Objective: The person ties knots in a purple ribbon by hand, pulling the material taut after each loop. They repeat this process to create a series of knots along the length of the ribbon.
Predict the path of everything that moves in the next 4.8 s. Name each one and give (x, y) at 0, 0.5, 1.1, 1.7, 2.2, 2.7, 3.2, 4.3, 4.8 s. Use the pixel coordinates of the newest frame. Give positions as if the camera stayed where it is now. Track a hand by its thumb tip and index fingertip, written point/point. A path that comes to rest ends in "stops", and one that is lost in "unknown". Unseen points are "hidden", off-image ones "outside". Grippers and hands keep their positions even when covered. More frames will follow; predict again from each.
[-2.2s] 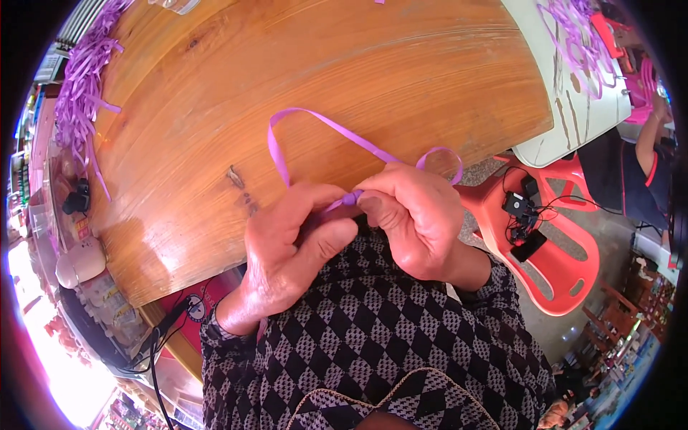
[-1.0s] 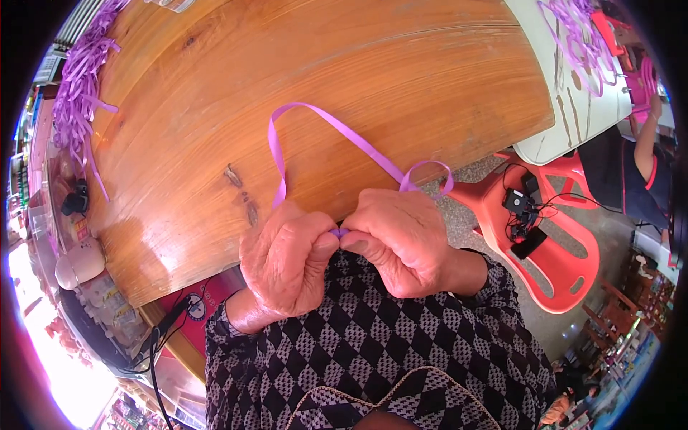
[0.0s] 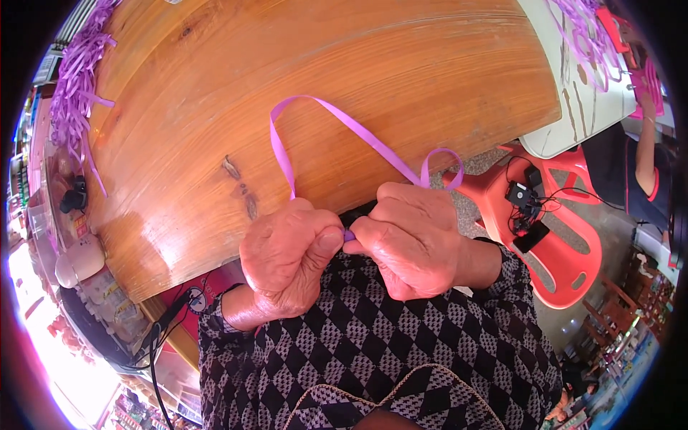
purple ribbon with bead: (348, 235) (356, 234) (352, 254) (351, 227) (356, 204) (349, 201) (350, 208) (355, 225) (351, 233)
left hand: (346, 231)/(337, 227) (359, 230)/(352, 227) (354, 249)/(346, 239) (348, 221)/(345, 215) (336, 208)/(345, 198) (347, 206)/(336, 190) (348, 222)/(337, 194) (349, 228)/(342, 213) (353, 232)/(343, 221)
right hand: (353, 241)/(365, 231) (356, 247)/(376, 227) (360, 268)/(370, 239) (349, 249)/(361, 223) (361, 220)/(373, 189) (355, 214)/(360, 189) (362, 215)/(369, 195) (360, 226)/(374, 218) (354, 238)/(367, 223)

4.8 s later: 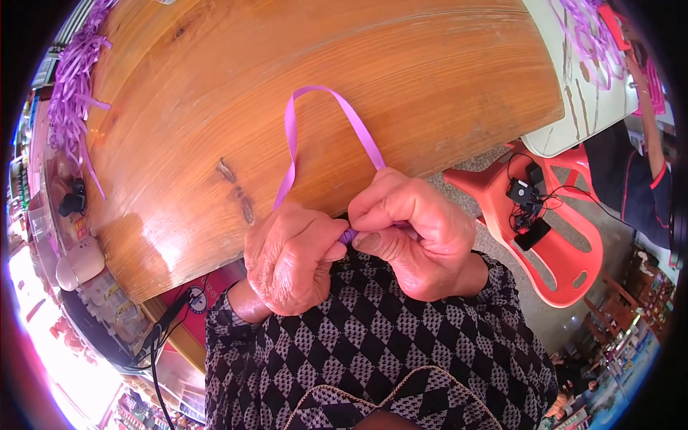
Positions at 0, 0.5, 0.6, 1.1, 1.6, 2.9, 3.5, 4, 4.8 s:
purple ribbon with bead: (348, 235) (346, 235) (338, 219) (342, 203) (342, 215) (355, 200) (601, 41) hidden hidden
left hand: (350, 234)/(340, 223) (346, 224)/(336, 216) (333, 209)/(329, 202) (334, 207)/(328, 191) (339, 214)/(329, 202) (339, 207)/(341, 187) (225, 192)/(209, 160) (215, 190)/(209, 170) (288, 177)/(261, 132)
right hand: (351, 241)/(365, 225) (344, 239)/(360, 227) (340, 229)/(354, 210) (357, 215)/(363, 187) (347, 217)/(355, 199) (359, 222)/(368, 195) unknown

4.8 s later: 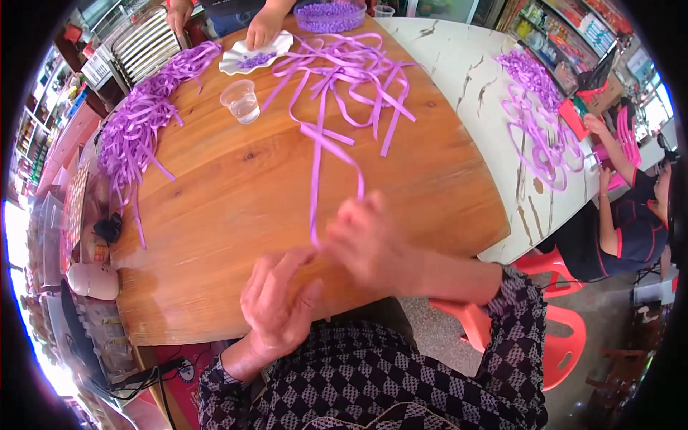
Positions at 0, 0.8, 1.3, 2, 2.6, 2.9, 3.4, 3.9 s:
purple ribbon with bead: (320, 140) (260, 246) (261, 248) (322, 268) (311, 277) (317, 262) (326, 257) (337, 274)
left hand: (324, 276)/(313, 248) (345, 280)/(338, 251) (330, 270)/(333, 237) (334, 266)/(331, 255) (319, 266)/(319, 275) (314, 262)/(326, 268) (326, 260)/(333, 264) (336, 287)/(338, 263)
right hand: (344, 236)/(340, 229) (359, 265)/(362, 259) (360, 285)/(355, 276) (344, 262)/(340, 254) (335, 281)/(340, 267) (338, 279)/(342, 262) (337, 281)/(342, 268) (349, 268)/(356, 264)

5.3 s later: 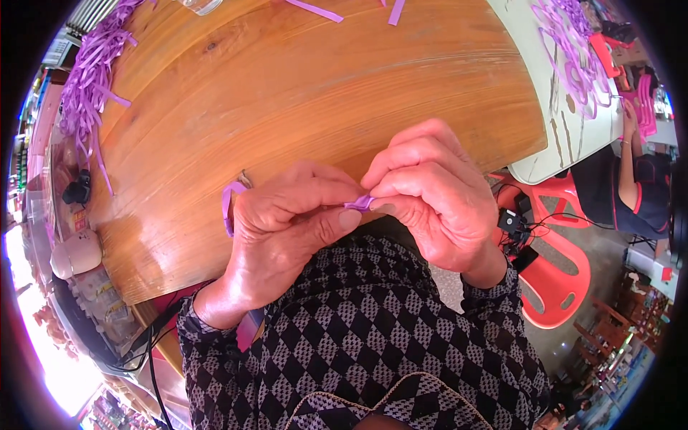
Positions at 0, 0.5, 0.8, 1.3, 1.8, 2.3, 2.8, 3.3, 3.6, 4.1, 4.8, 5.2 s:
purple ribbon with bead: (358, 203) (361, 203) (369, 202) (358, 216) (333, 231) (368, 225) (369, 224) (361, 259) (355, 252) (329, 238) (350, 247) (316, 214)
left hand: (356, 208)/(363, 195) (364, 205)/(367, 196) (360, 205)/(363, 199) (350, 221)/(351, 214) (360, 232)/(354, 207) (356, 216)/(355, 217) (357, 215)/(355, 217) (349, 259)/(346, 255) (341, 255)/(336, 254) (316, 242)/(310, 236) (342, 255)/(337, 252) (286, 223)/(296, 231)
right hand: (371, 206)/(386, 187) (376, 209)/(389, 186) (368, 225)/(369, 168) (371, 222)/(380, 205) (368, 226)/(371, 217) (369, 241)/(373, 200) (359, 240)/(363, 201) (378, 255)/(386, 251) (378, 263)/(384, 250) (378, 241)/(388, 230) (378, 260)/(373, 229) (376, 225)/(358, 169)

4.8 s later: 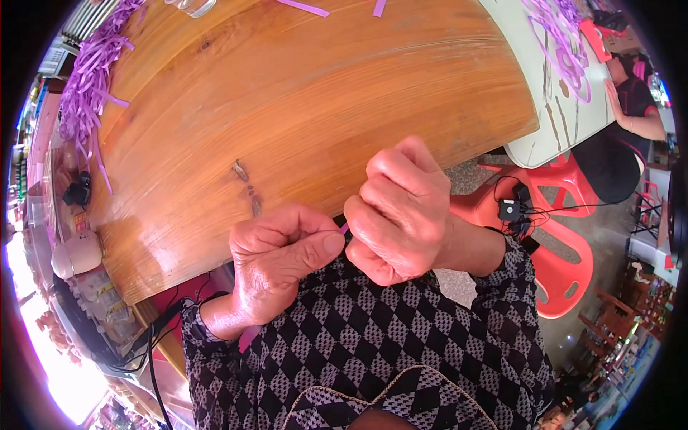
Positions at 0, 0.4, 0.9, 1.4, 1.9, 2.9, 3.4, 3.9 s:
purple ribbon with bead: (344, 228) (306, 187) (281, 149) (222, 154) (276, 136) (227, 188) (224, 180) (220, 179)
left hand: (336, 236)/(331, 234) (276, 196)/(286, 205) (70, 149)/(75, 146) (169, 126)/(126, 96) (255, 139)/(283, 147) (323, 184)/(309, 166) (316, 187)/(315, 192) (304, 164)/(316, 177)
right hand: (373, 242)/(366, 208) (366, 197)/(347, 143) (401, 129)/(395, 130) (364, 133)/(360, 134) (392, 143)/(392, 135) (330, 166)/(327, 156) (329, 203)/(326, 157) (343, 194)/(345, 171)

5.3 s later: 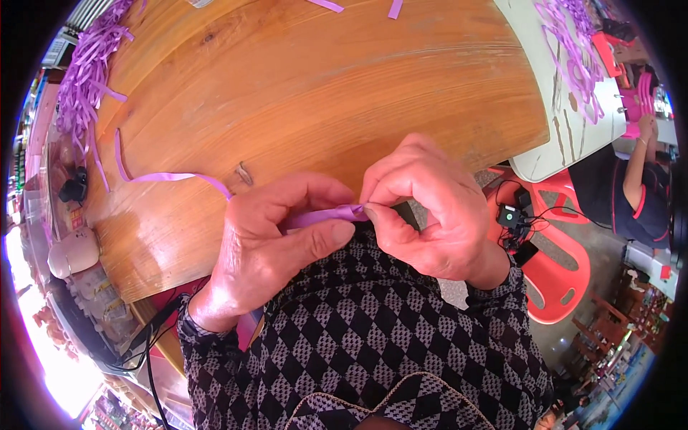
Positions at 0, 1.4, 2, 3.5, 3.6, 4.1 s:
purple ribbon with bead: (228, 195) (240, 205) (239, 205) (242, 210) (243, 213) (245, 223)
left hand: (351, 242)/(344, 191) (358, 204)/(360, 198) (366, 222)/(367, 209) (365, 235)/(361, 217) (367, 237)/(364, 220) (365, 231)/(356, 218)
right hand: (381, 202)/(386, 203) (395, 194)/(401, 189) (391, 211)/(402, 203) (373, 245)/(379, 225) (372, 246)/(379, 225) (384, 237)/(392, 206)

